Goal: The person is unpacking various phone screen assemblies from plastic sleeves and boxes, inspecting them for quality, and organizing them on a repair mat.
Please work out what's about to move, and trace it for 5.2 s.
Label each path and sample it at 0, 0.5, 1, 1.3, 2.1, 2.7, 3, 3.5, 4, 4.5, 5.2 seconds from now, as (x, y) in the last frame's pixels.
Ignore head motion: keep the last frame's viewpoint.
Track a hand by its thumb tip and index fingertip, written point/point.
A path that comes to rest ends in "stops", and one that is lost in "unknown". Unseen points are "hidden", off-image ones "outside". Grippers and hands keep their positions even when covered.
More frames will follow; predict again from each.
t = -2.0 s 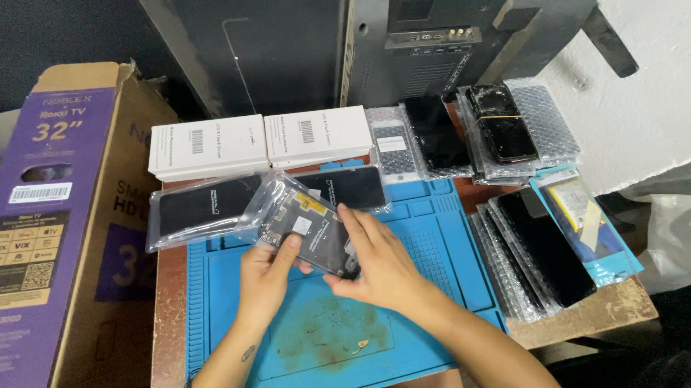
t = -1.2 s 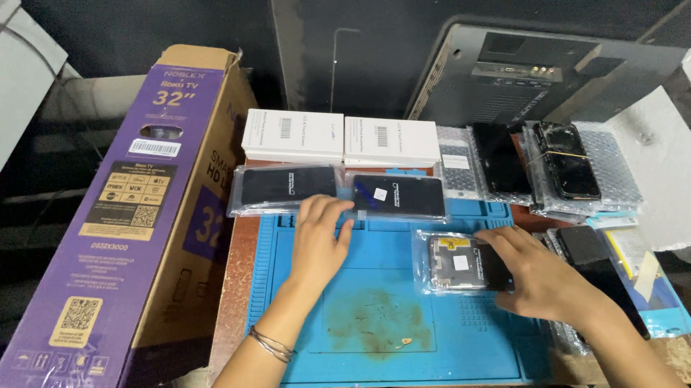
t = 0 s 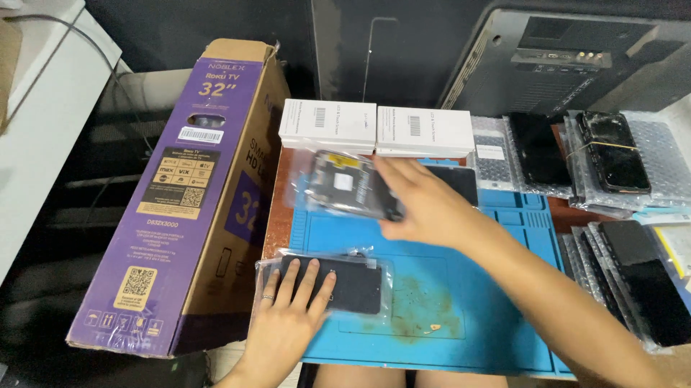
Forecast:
bagged screen assembly with yellow label: (345, 185) (313, 176) stops
black phone screen with silver back: (327, 285) (332, 284) (359, 255) (424, 224) (453, 204) (453, 204) (454, 208) (479, 202) (539, 187) (652, 193) (588, 197)
clear plastic sleeve with round sticker: (326, 287) (330, 285) (357, 254) (421, 225) (451, 201) (453, 203) (452, 207) (468, 202) (446, 187) (477, 196) (457, 232)
left hand: (331, 313)/(333, 274) (326, 324)/(332, 250) (356, 281)/(337, 227) (423, 253)/(403, 203) (385, 225)/(384, 213) (405, 210)/(401, 193) (389, 212)/(389, 194) (399, 196)/(407, 190) (384, 193)/(388, 190) (403, 201)/(406, 214) (411, 226)/(422, 221)
right hand: (384, 227)/(377, 157) (346, 199)/(338, 171) (427, 256)/(414, 249) (493, 218)/(477, 198) (541, 198)/(535, 188) (521, 209)/(524, 202) (521, 210)/(533, 201) (520, 205)/(523, 211) (590, 185)/(596, 200) outside (655, 197)/(651, 181)

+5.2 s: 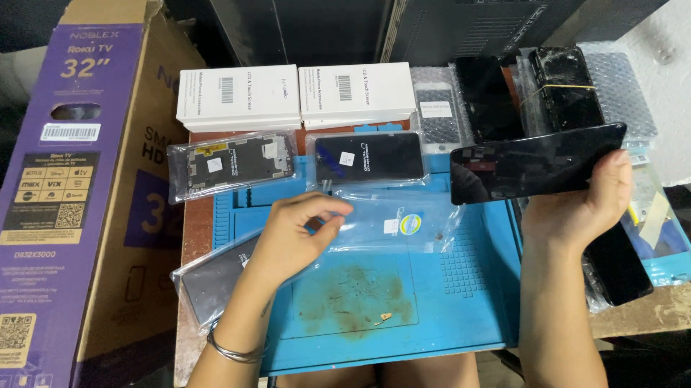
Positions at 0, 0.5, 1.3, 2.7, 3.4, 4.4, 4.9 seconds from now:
black phone screen with silver back: (537, 164) (415, 224) (392, 192) (349, 208) (336, 216) (344, 205) (354, 221)
clear plastic sleeve with round sticker: (391, 222) (379, 245) stops
left hand: (339, 220)/(350, 214) (365, 236)/(377, 227) (367, 229)/(373, 210) (300, 185)/(333, 163) (244, 206)/(304, 149) (297, 202)/(317, 155) (330, 213)/(320, 183)
right hand: (612, 156)/(609, 135) (457, 190)/(448, 178) (405, 249)/(387, 224) (375, 253)/(366, 255) (377, 266)/(401, 265) (402, 230)/(392, 235) (372, 251)/(385, 244)

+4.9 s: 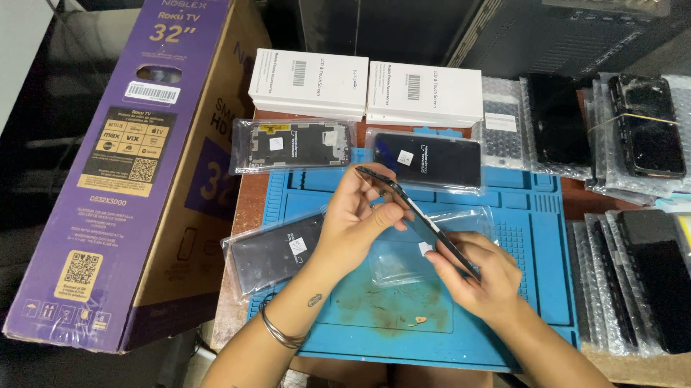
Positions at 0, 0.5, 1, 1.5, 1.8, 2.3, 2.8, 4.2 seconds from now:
black phone screen with silver back: (419, 221) (403, 200) (420, 201) (413, 211) (433, 224) (446, 256) (443, 233) (594, 179)
clear plastic sleeve with round sticker: (429, 248) (429, 248) (429, 248) (429, 248) (429, 248) (429, 248) (429, 248) (434, 228)
left hand: (401, 209)/(392, 178) (363, 184)/(361, 184) (395, 203)/(396, 178) (392, 196)/(425, 180) (406, 201)/(459, 209) (429, 229)/(466, 224) (414, 208)/(441, 192) (427, 237)/(418, 193)
right hand: (428, 254)/(444, 249) (423, 268)/(462, 209) (449, 243)/(453, 213) (436, 257)/(440, 247) outside/(385, 310) (475, 313)/(533, 206) (436, 296)/(492, 267) (624, 184)/outside

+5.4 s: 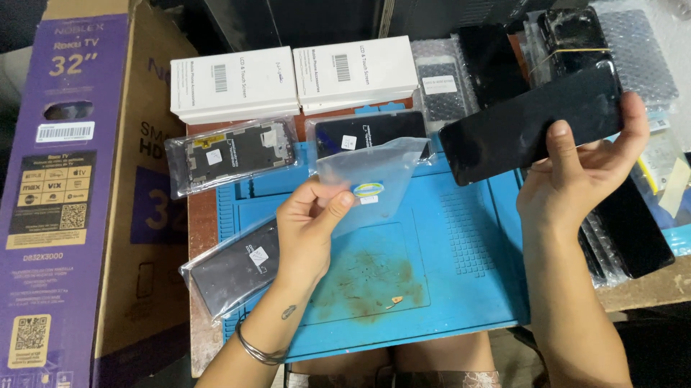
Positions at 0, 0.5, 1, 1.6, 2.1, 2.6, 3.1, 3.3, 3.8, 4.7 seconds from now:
black phone screen with silver back: (531, 123) (526, 126) (516, 125) (518, 128) (510, 124) (485, 129) (469, 156) (444, 169) (404, 206) (379, 188)
clear plastic sleeve with round sticker: (367, 183) (361, 200) (394, 227) (340, 202) (329, 216) (316, 270) stops
left hand: (348, 197)/(344, 195) (357, 212)/(328, 217) (353, 209)/(360, 215) (368, 232)/(396, 245) (344, 199)/(347, 195) (372, 235)/(366, 219) (368, 208)/(374, 198) (381, 214)/(370, 209) (383, 228)/(370, 242) (352, 199)/(310, 142)
right hand: (559, 124)/(630, 102) (551, 134)/(631, 105) (537, 128)/(614, 104) (534, 127)/(605, 103) (527, 120)/(604, 101) (498, 129)/(543, 103) (468, 180)/(460, 195) (432, 209)/(432, 216) (443, 176)/(477, 151) (385, 226)/(415, 172)

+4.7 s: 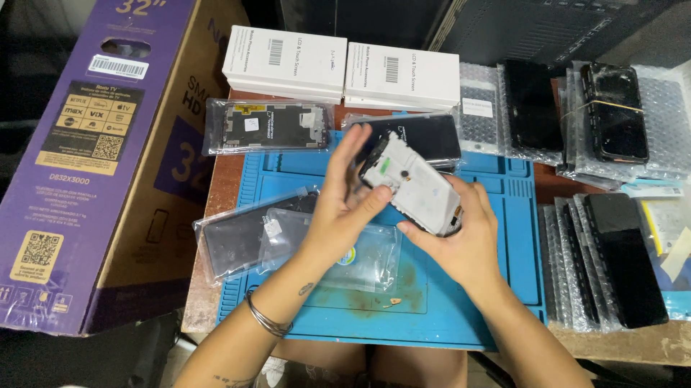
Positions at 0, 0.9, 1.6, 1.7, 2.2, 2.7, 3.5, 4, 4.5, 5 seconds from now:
black phone screen with silver back: (411, 184) (429, 227) (430, 237) (429, 237) (407, 249) (392, 262) (386, 261) (398, 253) (407, 254) (395, 249)
tiny black phone component: (405, 175) (455, 198) (457, 199) (448, 202) (423, 214) hidden hidden hidden (412, 235) (481, 191)
left hand: (388, 187)/(358, 127) (406, 214)/(417, 225) (417, 219)/(398, 241) (416, 219)/(397, 240) (409, 222)/(398, 240) (401, 235)/(398, 251) (395, 236)/(384, 251) (399, 233)/(396, 240) (403, 236)/(410, 241) (402, 225)/(396, 235)
right hand: (405, 223)/(445, 178) (458, 200)/(460, 192) (455, 205)/(463, 205) (445, 208)/(453, 207) (428, 225)/(428, 217) (423, 233)/(422, 225) (408, 232)/(416, 213) (425, 219)/(418, 210) (437, 222)/(424, 215) (426, 223)/(417, 207)

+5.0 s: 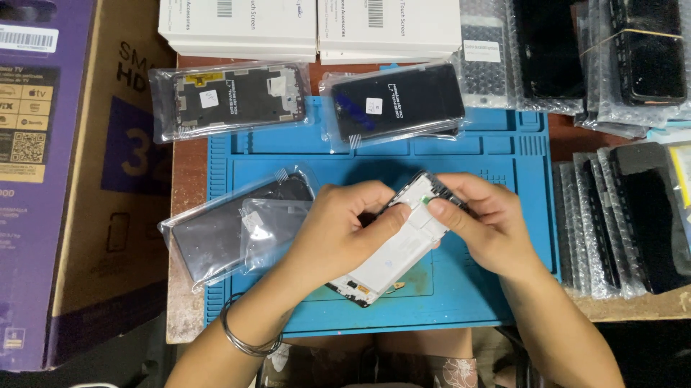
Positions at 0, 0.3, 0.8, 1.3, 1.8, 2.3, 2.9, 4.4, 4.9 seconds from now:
black phone screen with silver back: (397, 239) (505, 163) (526, 151) (531, 144) (541, 114) (564, 103) (583, 112) (415, 216) (412, 222)
clear plastic sleeve with round sticker: (310, 235) (321, 237) (334, 219) (346, 192) (358, 200) (358, 193) (416, 191) (387, 220) (394, 220)
tiny black phone component: (497, 160) (545, 124) (571, 115) (578, 111) (591, 97) (618, 91) (651, 95) (420, 201) (427, 206)
left hand: (405, 213)/(398, 224) (377, 309)/(408, 185) (386, 256)/(395, 173) (400, 215)/(410, 148) (401, 225)/(448, 189) (368, 240)/(437, 190) (405, 209)/(404, 179) (401, 215)/(402, 195) (403, 212)/(419, 196)
right hand: (432, 204)/(421, 186) (578, 133)/(574, 122) (605, 129)/(605, 128) (610, 128)/(609, 122) (604, 126)/(590, 100) (625, 119)/(615, 98) (661, 130)/(659, 103) (451, 239)/(478, 182) (466, 205)/(478, 188)

